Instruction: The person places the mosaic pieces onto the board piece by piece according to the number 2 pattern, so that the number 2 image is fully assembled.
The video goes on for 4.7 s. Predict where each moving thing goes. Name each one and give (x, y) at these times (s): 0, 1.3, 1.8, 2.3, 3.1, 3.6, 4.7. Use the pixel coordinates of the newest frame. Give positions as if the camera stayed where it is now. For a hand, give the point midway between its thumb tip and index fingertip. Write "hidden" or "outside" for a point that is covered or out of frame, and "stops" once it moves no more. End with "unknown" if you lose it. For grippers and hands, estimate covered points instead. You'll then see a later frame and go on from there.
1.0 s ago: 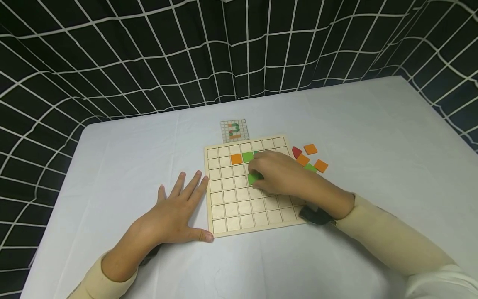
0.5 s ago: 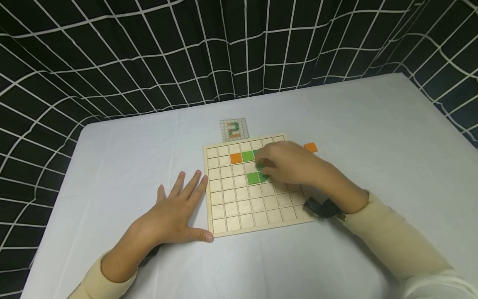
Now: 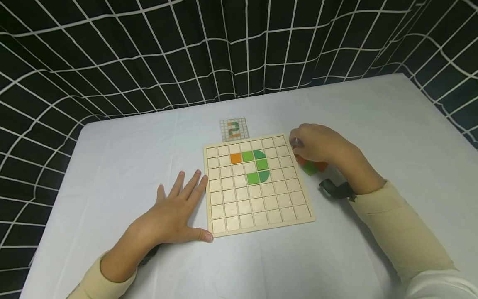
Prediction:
red quarter-circle tile: hidden (299, 148) (292, 153) (261, 185) (241, 182) stops
right hand: (299, 151) (306, 152) (297, 159) (271, 188) (250, 184) (248, 184) (315, 171)

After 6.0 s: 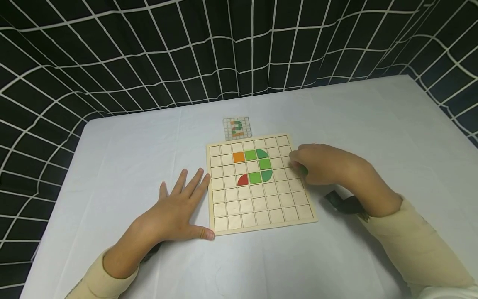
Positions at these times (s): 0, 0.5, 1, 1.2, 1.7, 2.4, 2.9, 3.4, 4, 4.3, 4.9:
light green square tile: (302, 170) (291, 176) (279, 184) (271, 187) (250, 193) (244, 195) stops
right hand: (310, 173) (300, 180) (288, 187) (279, 189) (258, 196) (253, 201) (308, 166) (312, 162) stops

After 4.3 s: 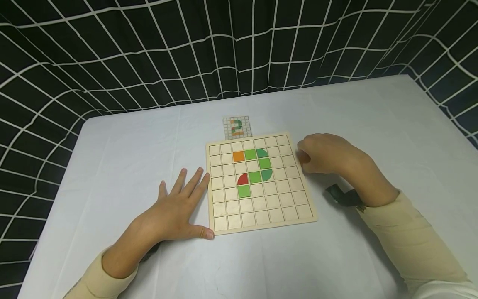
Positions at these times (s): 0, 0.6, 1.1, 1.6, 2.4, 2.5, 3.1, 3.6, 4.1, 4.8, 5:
orange square tile: (304, 158) (304, 157) (296, 165) (283, 182) (263, 196) (261, 198) (251, 206) (244, 206) stops
right hand: (314, 163) (313, 164) (303, 172) (292, 185) (273, 197) (271, 197) (262, 206) (254, 207) (289, 171) (316, 155) (315, 157)

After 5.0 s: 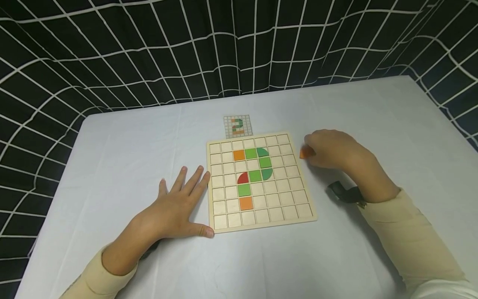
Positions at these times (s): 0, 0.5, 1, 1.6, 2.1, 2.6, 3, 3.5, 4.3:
orange square tile: (305, 153) (305, 154) (300, 159) (283, 178) (274, 188) (264, 196) (261, 199) stops
right hand: (316, 157) (317, 158) (311, 164) (296, 180) (290, 191) (279, 197) (276, 200) (275, 200) (327, 163)

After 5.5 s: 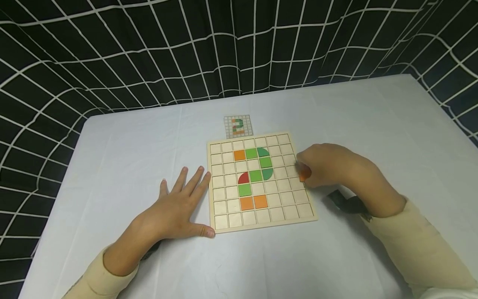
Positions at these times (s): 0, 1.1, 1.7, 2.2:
orange square tile: (304, 174) (286, 191) (274, 200) (274, 200)
right hand: (313, 179) (294, 194) (284, 201) unknown

